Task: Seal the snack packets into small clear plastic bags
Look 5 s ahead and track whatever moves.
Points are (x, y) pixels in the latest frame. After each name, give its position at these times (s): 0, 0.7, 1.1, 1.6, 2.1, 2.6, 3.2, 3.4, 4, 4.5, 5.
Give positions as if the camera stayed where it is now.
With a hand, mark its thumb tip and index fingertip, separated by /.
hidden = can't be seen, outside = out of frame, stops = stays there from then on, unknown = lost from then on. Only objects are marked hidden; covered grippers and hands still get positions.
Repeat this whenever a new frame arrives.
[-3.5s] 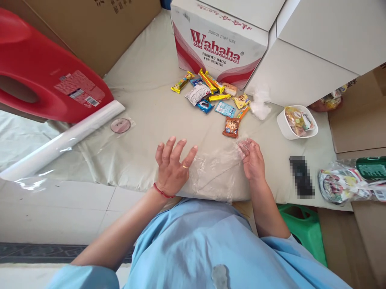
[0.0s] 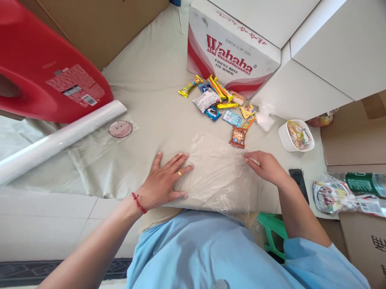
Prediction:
clear plastic wrap sheet: (217, 173) (215, 176) (215, 176) (215, 176) (215, 176) (217, 177) (218, 176) (219, 175) (219, 163) (219, 162) (214, 162)
white snack packet: (206, 100) (213, 103) (235, 154) (218, 170) (218, 173) (222, 172) (222, 172) (222, 172) (222, 172) (221, 170) (214, 166)
left hand: (187, 193)/(193, 168) (185, 197)/(192, 166) (183, 196)/(192, 166) (184, 195)/(191, 165) (184, 193)/(189, 162) (173, 189)/(184, 183) (193, 191)/(204, 178) (193, 188)/(199, 187) (168, 156)/(164, 149) (213, 174)/(220, 167) (210, 174)/(215, 172)
right hand: (245, 159)/(240, 156) (222, 102)/(221, 100) (243, 163)/(242, 157) (217, 182)/(218, 169) (218, 183)/(218, 168) (235, 208)/(229, 202) (241, 169)/(240, 177) (241, 171)/(241, 178) (252, 159)/(248, 157) (220, 145)/(221, 140) (222, 176)/(213, 169)

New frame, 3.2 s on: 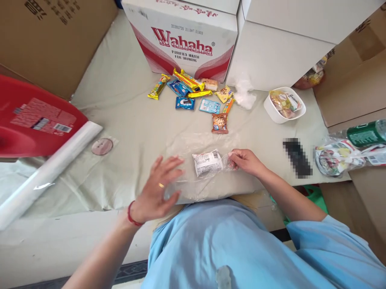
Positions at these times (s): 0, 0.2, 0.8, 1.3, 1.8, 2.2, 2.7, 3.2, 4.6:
clear plastic wrap sheet: (204, 167) (203, 165) (204, 154) (204, 154) (196, 154) (196, 158) (198, 159) (210, 154) (194, 154)
white snack packet: (207, 163) (207, 163) (207, 163) (208, 161) (200, 159) (199, 160) (199, 159) (204, 156) (195, 154)
left hand: (179, 187)/(186, 172) (182, 184)/(189, 182) (146, 160)/(142, 155) (200, 166)/(207, 158) (198, 166)/(203, 164) (153, 158)/(163, 156) (173, 163)/(172, 163) (203, 164)/(208, 157) (202, 176)/(211, 163)
right hand: (226, 155)/(230, 163) (227, 156)/(231, 163) (236, 142)/(233, 141) (204, 136)/(205, 131) (208, 166)/(200, 162) (208, 175)/(194, 167) (206, 176)/(194, 168) (209, 184)/(199, 175) (198, 149)/(197, 150)

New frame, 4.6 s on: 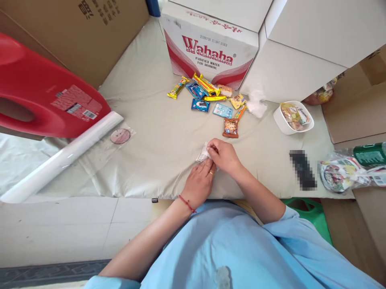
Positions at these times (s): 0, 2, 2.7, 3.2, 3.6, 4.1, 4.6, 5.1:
clear plastic wrap sheet: (204, 153) hidden hidden hidden hidden hidden (328, 107) (329, 110)
white snack packet: (205, 153) hidden hidden hidden hidden hidden (328, 107) (329, 110)
white plastic tub of snacks: (294, 117) (294, 117) (293, 113) (311, 121) (316, 117) (315, 116) (314, 117) (319, 118)
left hand: (209, 175)/(218, 164) (183, 172)/(187, 170) stops

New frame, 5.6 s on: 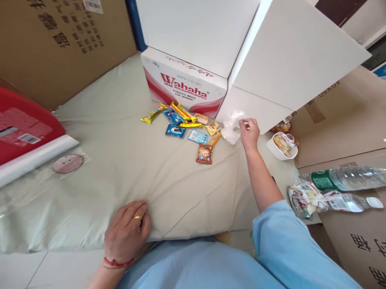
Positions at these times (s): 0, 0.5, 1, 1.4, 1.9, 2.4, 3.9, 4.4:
clear plastic wrap sheet: (236, 120) (204, 180) (201, 206) (197, 212) (202, 207) (210, 171) (202, 169) (203, 171)
left hand: (146, 210)/(152, 207) (187, 197)/(184, 184) (188, 208)/(182, 208) (175, 199)/(187, 199) (187, 196)/(187, 196) (198, 178)/(197, 170) (187, 171)/(189, 166) (186, 165)/(183, 176)
right hand: (240, 122)/(239, 124) (199, 186)/(200, 187) (214, 193)/(214, 194) (211, 193)/(211, 197) (223, 197)/(221, 199) (221, 178)/(219, 176) (221, 179)/(219, 187) (226, 167)/(229, 157)

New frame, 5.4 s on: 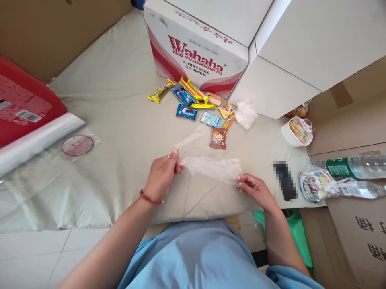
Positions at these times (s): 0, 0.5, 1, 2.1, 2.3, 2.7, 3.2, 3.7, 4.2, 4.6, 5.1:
clear plastic wrap sheet: (210, 167) (212, 175) (207, 167) (220, 184) (209, 166) (202, 164) (195, 169) (197, 176) (200, 177) (193, 176) (193, 176)
left hand: (181, 149)/(182, 163) (187, 178)/(184, 178) (172, 182)/(178, 176) (205, 162)/(202, 163) (179, 152)/(173, 163) (171, 160)/(168, 165) (160, 159)/(154, 169) (163, 175)/(170, 176) (187, 169)/(191, 158) (182, 169)/(182, 149) (182, 168)/(183, 150)
right hand: (240, 185)/(238, 182) (234, 152)/(234, 154) (207, 193)/(200, 187) (220, 203)/(211, 206) (225, 196)/(215, 199) (229, 179)/(224, 172) (218, 198)/(210, 201) (233, 212)/(224, 214) (217, 182)/(214, 168) (244, 168)/(243, 159) (221, 103)/(219, 98)

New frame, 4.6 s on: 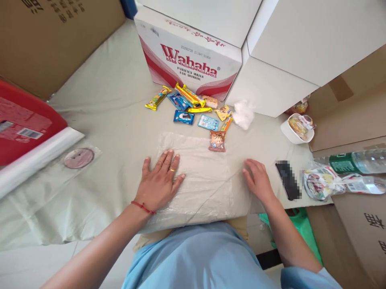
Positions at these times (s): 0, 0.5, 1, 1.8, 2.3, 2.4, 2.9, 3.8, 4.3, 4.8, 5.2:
clear plastic wrap sheet: (196, 180) (196, 180) (196, 180) (196, 180) (196, 180) (196, 180) (196, 180) (190, 160) (189, 162) (194, 160) (196, 160)
pale orange cracker packet: (210, 102) (209, 101) (216, 105) (210, 152) (198, 170) (205, 166) (187, 171) (189, 170) stops
left hand: (182, 174)/(180, 155) (182, 174)/(182, 155) (182, 174)/(182, 155) (180, 172)/(182, 156) (180, 172)/(180, 154) (180, 171)/(179, 153) (170, 173)/(174, 156) (153, 153)/(148, 152) (180, 186)/(193, 172) (182, 169)/(187, 159) (189, 153)/(189, 156)
right hand: (244, 170)/(243, 160) (217, 105)/(215, 100) (231, 116)/(230, 111) (220, 144)/(223, 148) (203, 178)/(197, 165) (208, 174)/(203, 162) (192, 179)/(185, 166) (221, 157)/(213, 154) (199, 140)/(197, 130) (198, 141)/(197, 142) (198, 141)/(196, 142)

